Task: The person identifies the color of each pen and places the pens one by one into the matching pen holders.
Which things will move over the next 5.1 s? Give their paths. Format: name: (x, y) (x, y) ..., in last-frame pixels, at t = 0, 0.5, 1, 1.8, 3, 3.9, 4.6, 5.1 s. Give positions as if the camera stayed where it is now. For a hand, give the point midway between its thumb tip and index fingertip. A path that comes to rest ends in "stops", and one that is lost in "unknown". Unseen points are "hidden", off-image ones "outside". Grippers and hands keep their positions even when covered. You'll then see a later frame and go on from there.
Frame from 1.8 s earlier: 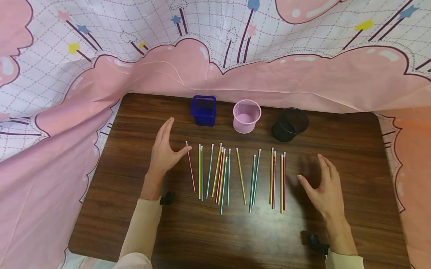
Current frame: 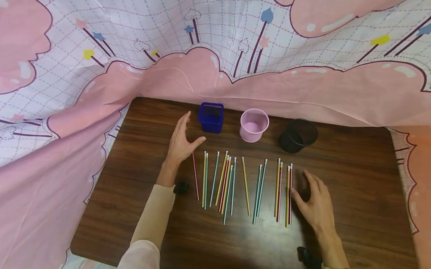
red pencil with white eraser: (291, 194) (291, 194) (291, 194) (296, 188) (296, 195) (285, 182) (276, 163) (268, 148)
left hand: (201, 125) (203, 122) (206, 118) (210, 116) (214, 112) stops
right hand: (300, 180) (299, 180) (296, 182) (298, 184) (297, 188) (290, 174) (281, 156) (275, 143)

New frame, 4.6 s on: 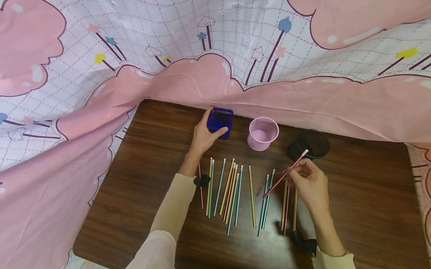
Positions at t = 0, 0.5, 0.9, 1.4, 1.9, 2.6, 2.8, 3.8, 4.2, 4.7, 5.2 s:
red pencil with white eraser: (286, 173) (279, 158) (277, 153) (270, 145) (267, 132) (260, 118) (255, 114) (235, 112) (230, 119) stops
right hand: (291, 166) (285, 153) (282, 149) (276, 140) (273, 127) (266, 115) (261, 110) (240, 109) (245, 110) (250, 115) (260, 126)

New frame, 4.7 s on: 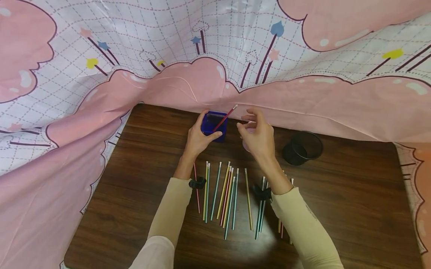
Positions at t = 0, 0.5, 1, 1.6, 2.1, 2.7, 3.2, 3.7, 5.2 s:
red pencil with white eraser: (282, 229) (282, 229) (282, 229) (282, 229) (282, 229) (282, 229) (282, 229) (282, 229) (283, 201)
right hand: (245, 118) (255, 128) (264, 135) (268, 146) (273, 164) (282, 175) (292, 182) (293, 186) (288, 190)

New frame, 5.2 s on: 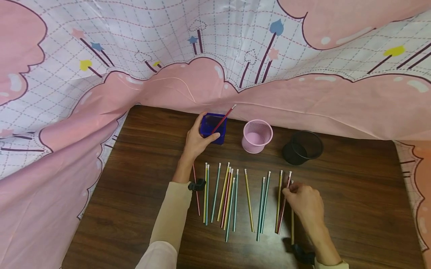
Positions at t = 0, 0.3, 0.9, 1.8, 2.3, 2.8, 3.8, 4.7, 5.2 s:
red pencil with white eraser: (284, 203) (284, 199) (280, 186) (268, 162) (264, 151) (257, 140) (250, 123) (241, 113) (224, 119)
right hand: (289, 190) (288, 187) (285, 176) (277, 153) (273, 143) (267, 132) (259, 116) (251, 107) (241, 109)

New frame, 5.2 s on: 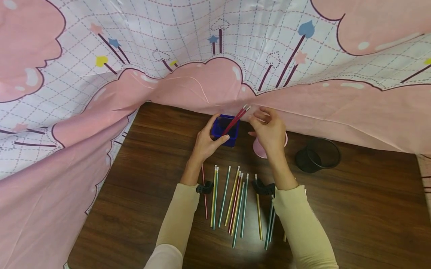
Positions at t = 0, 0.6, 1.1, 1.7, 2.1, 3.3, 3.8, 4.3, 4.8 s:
right hand: (256, 112) (256, 117) (254, 129) (252, 139) (249, 149) (244, 168) (240, 172) stops

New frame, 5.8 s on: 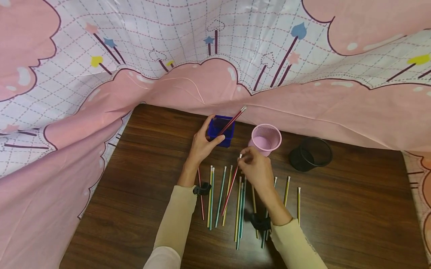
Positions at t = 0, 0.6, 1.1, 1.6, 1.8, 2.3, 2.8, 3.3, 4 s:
red pencil with white eraser: (232, 185) (234, 181) (234, 170) (242, 139) (244, 134) (249, 120) (251, 115) (243, 117) (234, 122)
right hand: (242, 157) (243, 150) (247, 141) (261, 116) (263, 111) (272, 100) (276, 96) (266, 100) (248, 118)

